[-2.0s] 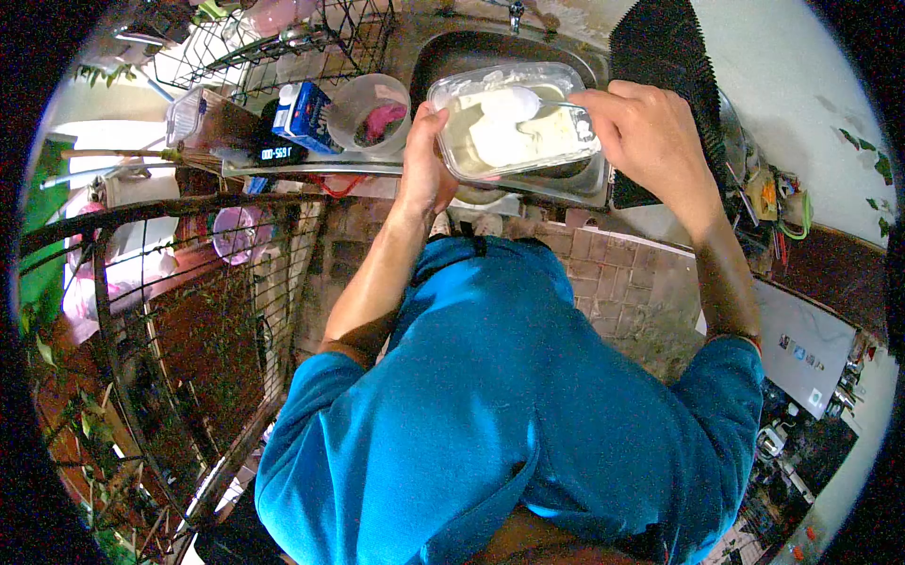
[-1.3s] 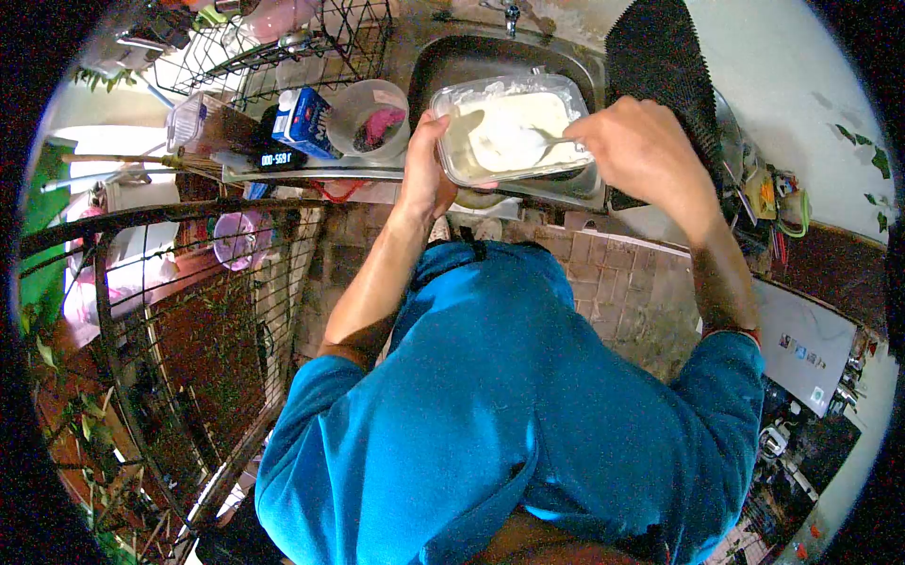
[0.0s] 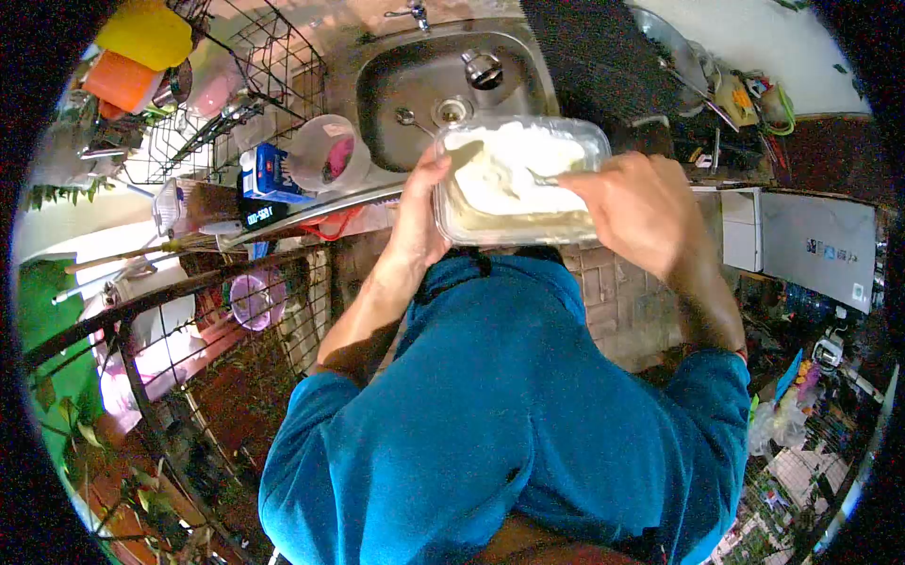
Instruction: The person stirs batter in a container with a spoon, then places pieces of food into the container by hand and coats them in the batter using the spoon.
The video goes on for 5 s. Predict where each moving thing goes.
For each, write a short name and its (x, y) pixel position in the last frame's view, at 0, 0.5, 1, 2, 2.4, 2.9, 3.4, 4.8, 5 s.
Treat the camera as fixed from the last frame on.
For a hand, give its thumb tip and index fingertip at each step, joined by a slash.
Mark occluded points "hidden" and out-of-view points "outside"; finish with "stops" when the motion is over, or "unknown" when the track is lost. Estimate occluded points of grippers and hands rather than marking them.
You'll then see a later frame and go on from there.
clear plastic container of batter: (520, 179) (714, 306) (784, 297) (818, 336) (816, 344) (821, 352) (818, 363) (810, 379) (812, 379)
metal spoon: (537, 179) (747, 304) (787, 322) (818, 353) (818, 362) (820, 369) (825, 372) (814, 385) (818, 384)
left hand: (445, 158)/(470, 135) (696, 290)/(694, 266) (788, 273)/(784, 267) (826, 323)/(821, 321) (824, 327)/(820, 330) (829, 337)/(825, 340) (827, 350)/(822, 353) (819, 366)/(813, 370) (820, 367)/(814, 371)
right hand: (602, 196)/(575, 181) (759, 325)/(753, 318) (795, 335)/(792, 329) (818, 365)/(817, 360) (817, 371)/(816, 367) (818, 382)/(819, 378) (822, 382)/(823, 380) (814, 395)/(812, 394) (816, 394)/(817, 390)

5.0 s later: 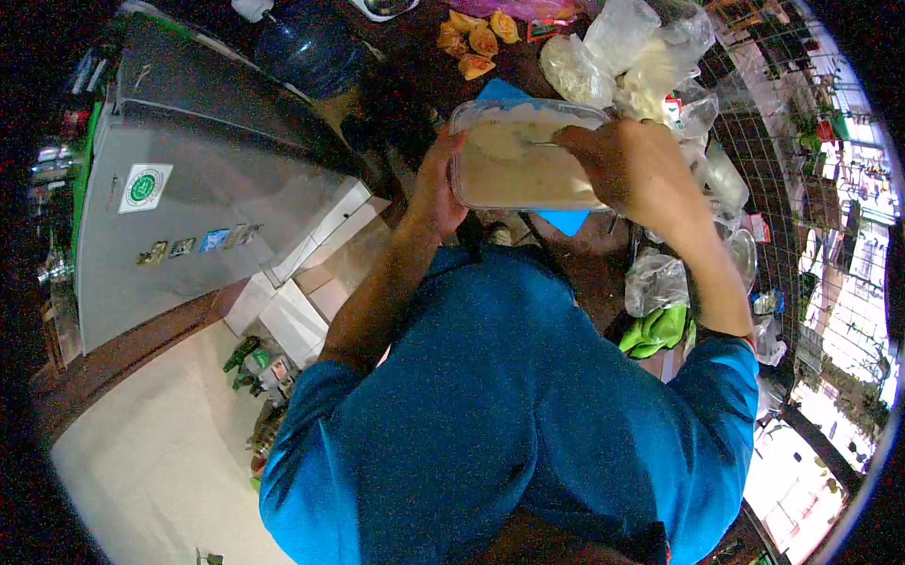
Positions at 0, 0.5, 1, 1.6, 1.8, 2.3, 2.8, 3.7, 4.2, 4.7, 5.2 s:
clear plastic container of batter: (527, 155) (521, 160) (548, 129) (606, 97) (610, 87) (608, 75) (599, 66) (585, 52) (571, 37) (581, 51) (578, 48)
metal spoon: (540, 143) (538, 149) (605, 140) (660, 104) (637, 100) (637, 93) (621, 86) (630, 91) (605, 75) (608, 93) (603, 91)
left hand: (461, 134)/(486, 119) (449, 133)/(485, 122) (474, 87)/(507, 93) (556, 45)/(576, 55) (566, 37)/(582, 43) (568, 28)/(588, 33) unknown
right hand: (593, 158)/(572, 139) (599, 158)/(576, 141) (646, 156)/(628, 144) (696, 136)/(687, 123) (676, 131)/(663, 115) (672, 120)/(668, 114) (658, 116)/(653, 106) (699, 82)/(685, 77) (728, 110)/(688, 82) (683, 75)/(654, 66) (649, 79)/(658, 71)

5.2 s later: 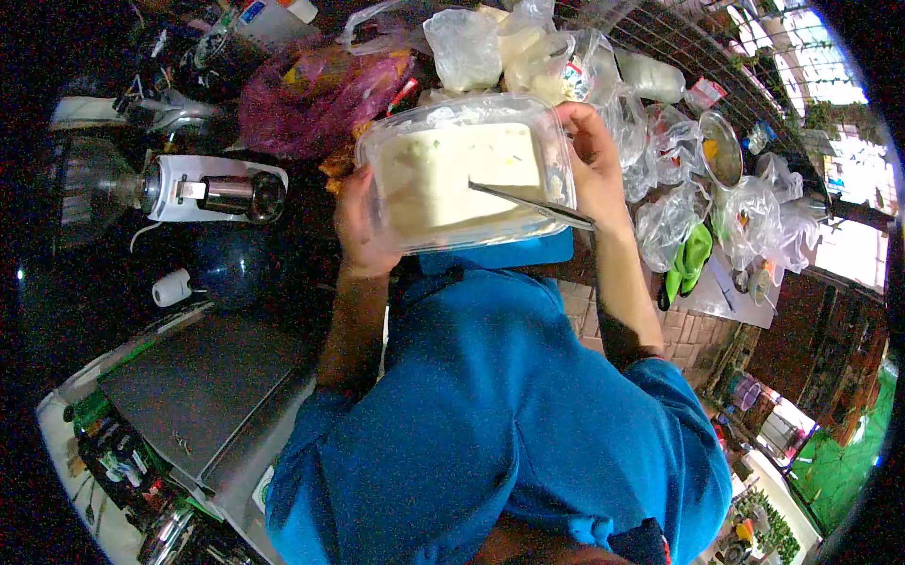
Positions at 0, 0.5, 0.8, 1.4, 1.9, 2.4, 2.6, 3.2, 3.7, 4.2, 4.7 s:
clear plastic container of batter: (467, 174) (446, 171) (436, 169) (446, 178) (451, 170) (438, 167) (440, 164) (437, 170) (443, 171) (439, 165) (447, 169)
metal spoon: (523, 202) (503, 197) (485, 185) (493, 164) (452, 188) (526, 147) (484, 162) (478, 165) (460, 185) (504, 146) (455, 207)
left hand: (362, 167)/(402, 143) (332, 172)/(369, 138) (343, 183)/(374, 148) (367, 186)/(377, 144) (370, 183)/(382, 149) (360, 185)/(371, 147) (365, 182)/(374, 148) (362, 186)/(376, 153) (369, 183)/(380, 154) stops
right hand: (551, 138)/(550, 116) (563, 152)/(547, 128) (533, 190)/(539, 164) (541, 172)/(529, 158) (516, 201)/(505, 188) (566, 165)/(558, 153) (541, 175)/(530, 169) (534, 173)/(523, 169) (520, 181)/(510, 175) (551, 163)/(542, 157) (522, 205)/(513, 200)

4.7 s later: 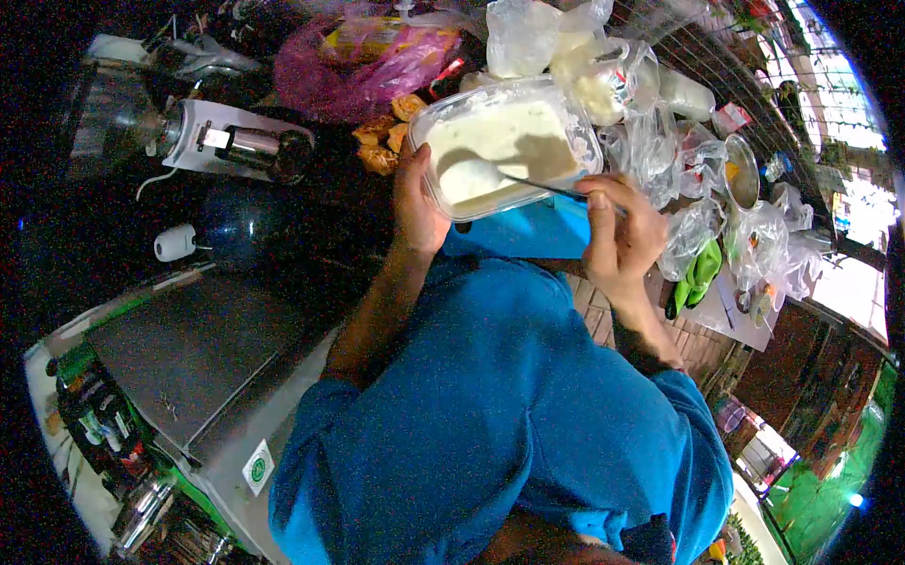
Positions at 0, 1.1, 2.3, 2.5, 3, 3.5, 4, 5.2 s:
metal spoon: (526, 182) (536, 147) (529, 151) (537, 157) (540, 174) (537, 158) (537, 157) (593, 141)
left hand: (418, 149)/(438, 122) (433, 157)/(450, 130) (440, 155)/(455, 126) (440, 154)/(455, 127) (435, 159)/(449, 131) (431, 158)/(448, 128) (435, 164)/(450, 134) (425, 164)/(437, 135)
right hand: (597, 190)/(587, 184) (591, 123)/(580, 126) (588, 135)/(578, 138) (595, 142)/(578, 141) (601, 147)/(586, 150) (598, 135)/(585, 140) (599, 131)/(584, 138) (655, 136)/(638, 135)

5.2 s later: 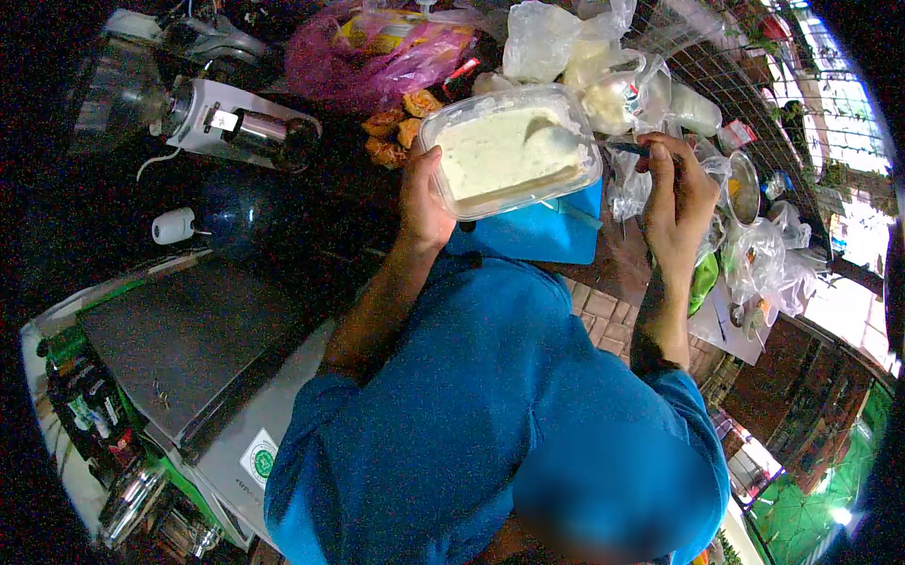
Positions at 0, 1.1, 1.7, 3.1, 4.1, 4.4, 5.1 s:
metal spoon: (600, 144) (552, 166) (564, 155) (538, 152) (542, 152) (597, 130) (530, 179)
right hand: (661, 144)/(644, 142) (622, 165)/(603, 160) (621, 153)/(607, 151) (609, 127)/(593, 130) (599, 127)/(596, 130) (652, 136)/(638, 132) (595, 181)/(582, 178)

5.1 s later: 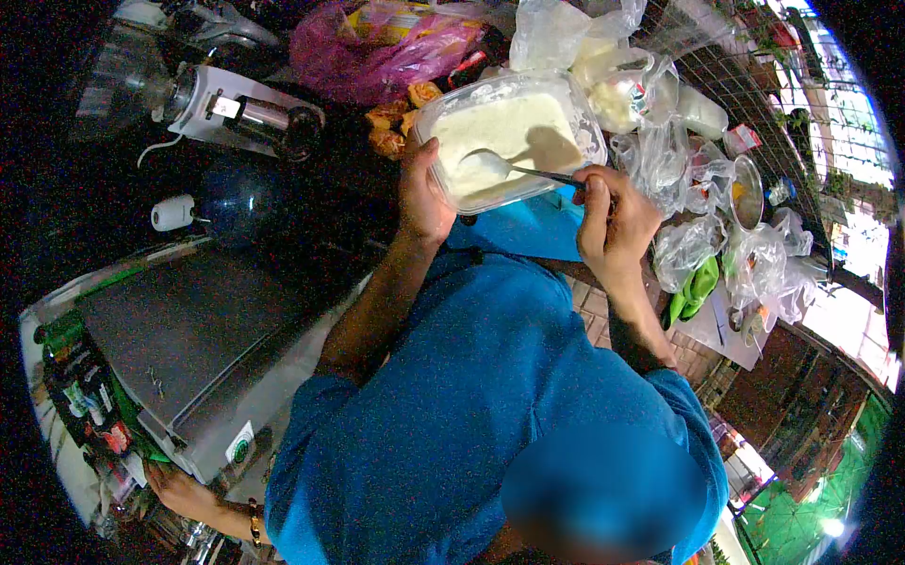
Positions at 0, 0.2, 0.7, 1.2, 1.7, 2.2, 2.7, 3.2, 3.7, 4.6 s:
clear plastic container of batter: (509, 143) (509, 145) (511, 149) (502, 131) (507, 130) (508, 131) (507, 142) (497, 132) (495, 135) (492, 137)
metal spoon: (532, 172) (548, 163) (569, 138) (536, 157) (582, 114) (591, 117) (575, 132) (527, 157) (528, 145) (518, 164)
right hand: (597, 177)/(584, 174) (606, 144)/(595, 150) (618, 133)/(607, 137) (598, 154)/(580, 156) (667, 118)/(646, 116) (690, 158)/(671, 139) (639, 141)/(627, 137) (587, 154)/(573, 158) (604, 140)/(579, 142) (576, 150)/(567, 153)

